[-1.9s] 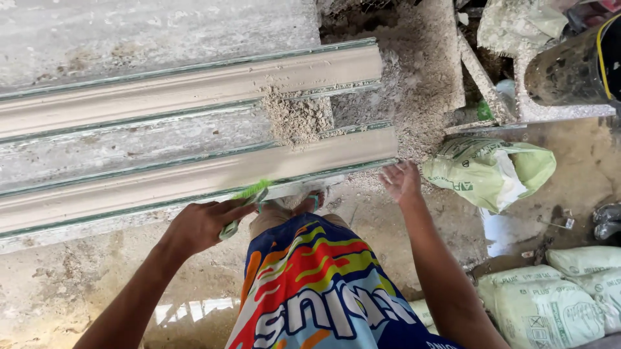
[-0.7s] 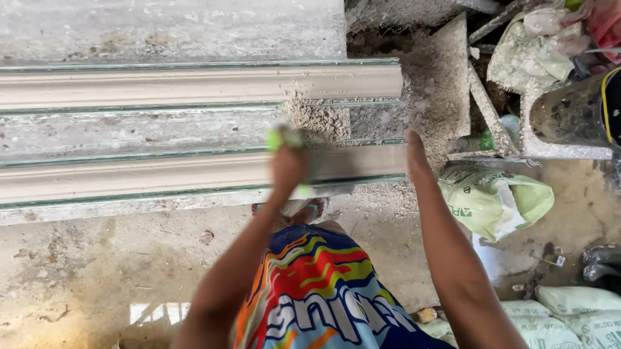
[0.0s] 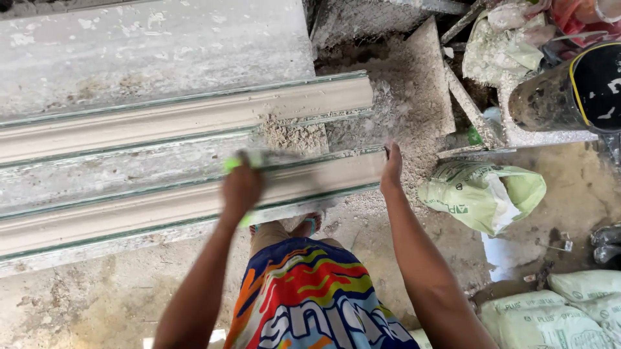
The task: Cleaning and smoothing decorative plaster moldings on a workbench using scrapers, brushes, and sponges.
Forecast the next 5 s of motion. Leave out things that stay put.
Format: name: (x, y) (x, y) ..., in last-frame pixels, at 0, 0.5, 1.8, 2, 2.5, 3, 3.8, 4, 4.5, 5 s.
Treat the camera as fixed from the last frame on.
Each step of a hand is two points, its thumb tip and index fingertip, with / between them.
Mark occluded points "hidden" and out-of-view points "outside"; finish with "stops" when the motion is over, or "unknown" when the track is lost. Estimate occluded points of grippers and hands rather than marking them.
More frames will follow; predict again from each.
green hand brush: (250, 163) (351, 128) (150, 189) (218, 175) (214, 154) (340, 137) (326, 127) (293, 133) (395, 145) (396, 155)
left hand: (260, 170)/(242, 161) (355, 140)/(343, 107) (151, 189)/(160, 182) (236, 180)/(242, 170) (219, 158)/(222, 143) (335, 146)/(337, 126) (328, 139)/(324, 115) (300, 146)/(302, 116) (388, 152)/(400, 133) (394, 163)/(409, 148)
right hand: (395, 143)/(386, 138) (398, 146)/(383, 141) (392, 143)/(397, 142) (392, 143)/(397, 143) (395, 147)/(392, 145) (398, 147)/(389, 142) (393, 150)/(383, 147) (395, 151)/(384, 148) (404, 157)/(398, 149) (381, 158)/(397, 152)

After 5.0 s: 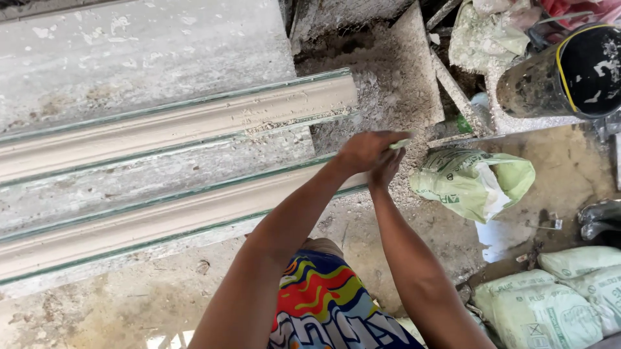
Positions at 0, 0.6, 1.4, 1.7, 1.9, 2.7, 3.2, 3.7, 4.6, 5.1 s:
green hand brush: (394, 144) (178, 163) (306, 143) (231, 140) (243, 145) (266, 143) (299, 142) (346, 117) (287, 88) (323, 91)
left hand: (391, 153)/(407, 136) (168, 163)/(160, 159) (292, 148)/(280, 134) (223, 153)/(207, 144) (254, 159)/(244, 149) (256, 154)/(275, 145) (314, 142)/(322, 142) (335, 121)/(354, 112) (291, 110)/(281, 66) (331, 104)/(325, 73)
right hand: (379, 147)/(396, 140) (389, 138)/(388, 137) (342, 136)/(348, 122) (342, 137)/(348, 124) (342, 135)/(350, 125) (345, 159)/(348, 151) (347, 161)/(351, 157) (345, 161)/(347, 155) (345, 153)/(348, 146) (346, 153)/(352, 144)

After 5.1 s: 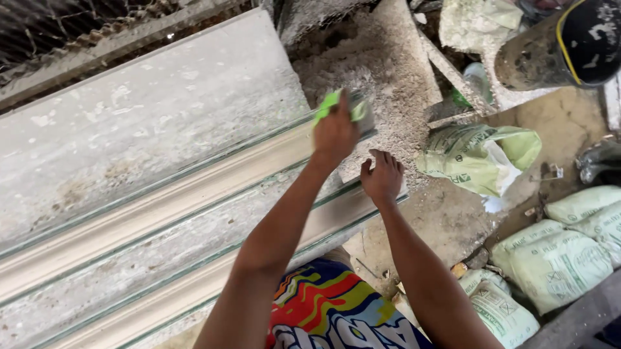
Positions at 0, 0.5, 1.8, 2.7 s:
green hand brush: (338, 108) (314, 110) (317, 126) (383, 157)
left hand: (348, 118)/(336, 89) (333, 123)/(318, 91) (351, 145)/(333, 113) (396, 168)/(383, 136)
right hand: (370, 161)/(373, 151) (374, 159)/(378, 149) (393, 155)/(395, 144) (397, 154)/(388, 152)

